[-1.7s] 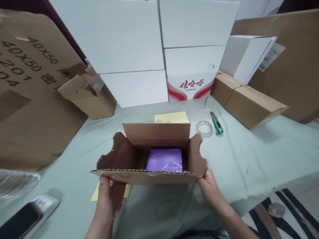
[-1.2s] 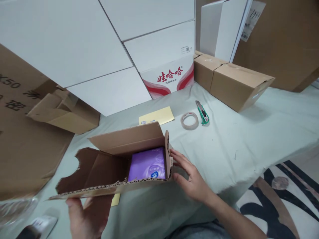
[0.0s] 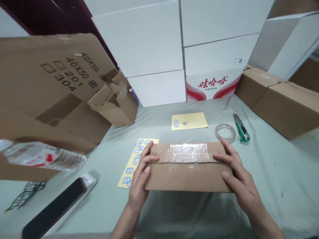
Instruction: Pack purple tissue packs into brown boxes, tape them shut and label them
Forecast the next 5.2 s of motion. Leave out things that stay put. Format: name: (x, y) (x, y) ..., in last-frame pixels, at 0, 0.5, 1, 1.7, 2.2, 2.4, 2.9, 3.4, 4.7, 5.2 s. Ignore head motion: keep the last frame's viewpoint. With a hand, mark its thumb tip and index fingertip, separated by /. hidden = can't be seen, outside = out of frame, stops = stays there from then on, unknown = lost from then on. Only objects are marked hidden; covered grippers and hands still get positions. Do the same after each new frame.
brown cardboard box: (188, 167) (209, 172) (204, 170) (181, 163) (183, 162) (183, 160) (177, 167) (174, 169) (173, 173) (169, 174)
roll of clear tape: (225, 133) (225, 133) (225, 133) (225, 133) (228, 126) (235, 131) (203, 156) (199, 164) (208, 148) (210, 157)
left hand: (149, 164)/(157, 161) (197, 203)/(196, 163) (182, 189)/(190, 165) (207, 182)/(199, 149) (197, 181)/(194, 151) (190, 169)/(195, 151) (181, 166)/(181, 159) (176, 163)/(175, 168) (170, 168)/(172, 175) (166, 160)/(167, 179)
right hand: (221, 170)/(212, 158) (256, 164)/(246, 155) (250, 164)/(239, 154) (231, 145)/(226, 129) (233, 135)/(230, 136) (249, 138)/(241, 141) (204, 173)/(194, 170) (196, 188)/(185, 184) (210, 154)/(209, 148) (210, 165)/(207, 164)

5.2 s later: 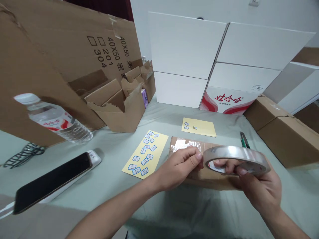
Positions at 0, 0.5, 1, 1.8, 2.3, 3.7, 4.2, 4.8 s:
roll of clear tape: (235, 161) (234, 162) (229, 159) (228, 155) (228, 159) (236, 162) (230, 154) (216, 132)
green utility knife: (244, 140) (244, 140) (244, 140) (244, 140) (244, 140) (220, 138) (220, 137) (232, 141)
left hand: (204, 153)/(199, 171) (193, 150)/(191, 157) (191, 147)/(188, 157) (204, 180)/(204, 160) (204, 187)/(201, 158) (219, 159)/(221, 150) (211, 152)/(213, 156) (200, 129)/(204, 135)
right hand: (239, 167)/(236, 165) (244, 167)/(245, 149) (235, 156)/(218, 145) (232, 156)/(221, 142) (225, 154)/(210, 147) (223, 139)/(213, 136) (224, 139)/(213, 139) (236, 145)/(233, 143)

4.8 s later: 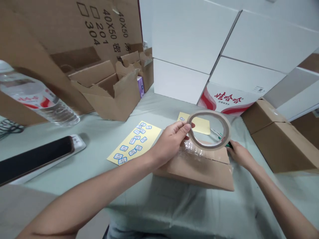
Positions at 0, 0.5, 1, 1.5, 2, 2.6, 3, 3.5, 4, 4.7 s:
brown cardboard box: (195, 165) (195, 165) (192, 160) (197, 161) (197, 161) (197, 161) (197, 161) (197, 161) (197, 161) (201, 184)
roll of clear tape: (208, 129) (229, 136) (223, 139) (225, 140) stops
green utility knife: (225, 141) (215, 137) stops
yellow sheet with many labels: (135, 143) (135, 143) (135, 143) (135, 143) (135, 143) (135, 148) (129, 144) (126, 147) stops
small blue-bordered label: (131, 163) (131, 163) (131, 163) (131, 163) (131, 163) (130, 169) (124, 172) (125, 212) (196, 207) (252, 237)
left hand: (192, 124)/(195, 131) (209, 149)/(207, 134) (198, 177)/(211, 165) (136, 151)/(147, 143) (116, 143)/(117, 150) (116, 160)/(119, 161) (97, 171)/(109, 166) (98, 165)/(109, 162) (153, 148)/(160, 133) (182, 200)/(185, 170)
right hand: (228, 146)/(226, 143) (239, 132)/(232, 124) (224, 138)/(225, 138) (236, 153)/(234, 143) (154, 223)/(141, 221) (135, 171)/(136, 159) (126, 174)/(126, 176) (130, 204)/(129, 210) (199, 211)/(197, 218) outside

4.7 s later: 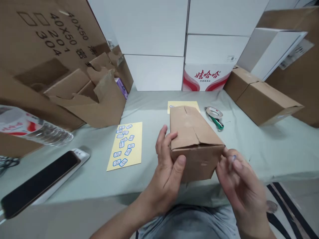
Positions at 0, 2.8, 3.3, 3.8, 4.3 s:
brown cardboard box: (195, 143) (305, 130) (280, 114) (255, 97) (255, 97)
brown cardboard box: (90, 101) (90, 101) (90, 101) (97, 102) (92, 103)
right hand: (231, 161)/(229, 166) (304, 143)/outside unknown

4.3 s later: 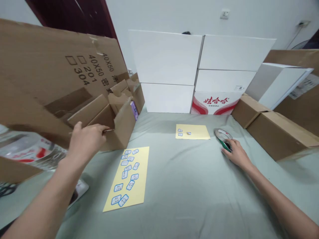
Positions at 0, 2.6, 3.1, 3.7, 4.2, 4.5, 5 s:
roll of clear tape: (223, 135) (223, 135) (223, 135) (223, 135) (223, 135) (223, 135) (205, 133)
green utility knife: (225, 145) hidden hidden hidden (236, 146) stops
brown cardboard box: (105, 125) hidden (195, 160) (193, 159) (193, 164) (198, 176) (198, 175)
purple tissue pack: (134, 110) (195, 124) (193, 157) (197, 154) hidden hidden hidden
right hand: (224, 147)/(226, 140) (207, 169)/(216, 100) (222, 160)/(214, 133) (215, 148)/(213, 135) (227, 150)/(215, 148) (232, 160)/(222, 156) (205, 137)/(205, 134)

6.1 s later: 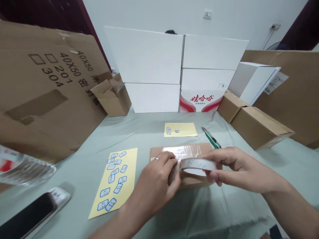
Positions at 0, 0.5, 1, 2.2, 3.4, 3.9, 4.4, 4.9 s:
roll of clear tape: (200, 167) (192, 170) (200, 174) (194, 174) (194, 171) (196, 181) (195, 185) (194, 185)
left hand: (178, 170)/(180, 164) (178, 162)/(181, 164) (180, 178)/(187, 181) (176, 178)/(180, 182) (179, 172)/(180, 181) (181, 171)/(185, 154) (179, 181)/(189, 166) (177, 179)/(182, 170)
right hand: (208, 176)/(193, 168) (195, 183)/(193, 172) (205, 182)/(198, 174) (208, 177)/(198, 163) (199, 179)/(195, 161) (202, 161)/(196, 170) (196, 163)/(190, 169) (196, 164)/(189, 167)

